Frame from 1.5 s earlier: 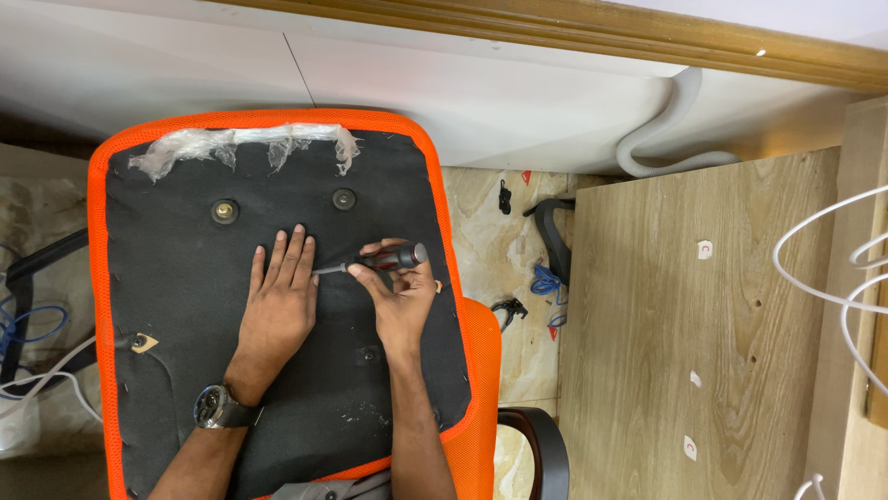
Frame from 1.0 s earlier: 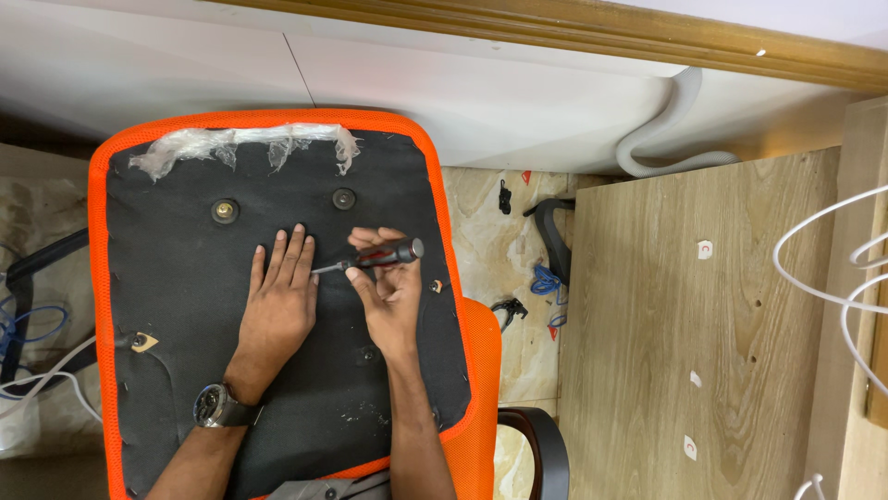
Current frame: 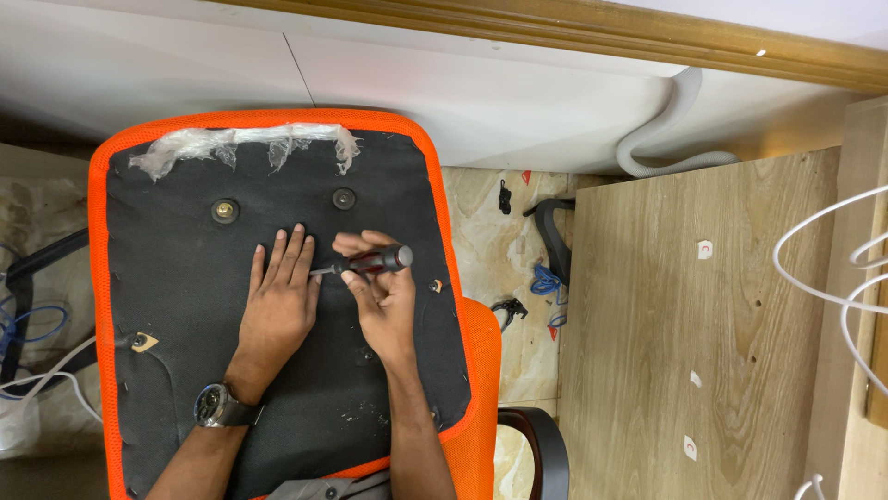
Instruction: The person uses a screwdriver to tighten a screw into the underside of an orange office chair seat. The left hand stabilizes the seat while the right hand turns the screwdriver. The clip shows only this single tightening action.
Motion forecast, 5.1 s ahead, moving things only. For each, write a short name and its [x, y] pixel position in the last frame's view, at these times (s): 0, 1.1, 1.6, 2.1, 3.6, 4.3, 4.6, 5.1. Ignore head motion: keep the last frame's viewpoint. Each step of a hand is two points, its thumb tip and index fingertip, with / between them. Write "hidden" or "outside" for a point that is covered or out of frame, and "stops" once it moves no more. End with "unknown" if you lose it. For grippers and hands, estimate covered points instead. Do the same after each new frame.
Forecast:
black and red screwdriver: [366, 262] [377, 256] [354, 246] [368, 253] [373, 257] [372, 258] [370, 252] [374, 259]
left hand: [318, 276]/[308, 240] [319, 278]/[338, 263] [321, 279]/[325, 242] stops
right hand: [341, 277]/[363, 241] [356, 273]/[375, 247] [324, 277]/[339, 240] [337, 267]/[356, 235] [340, 267]/[369, 235] stops

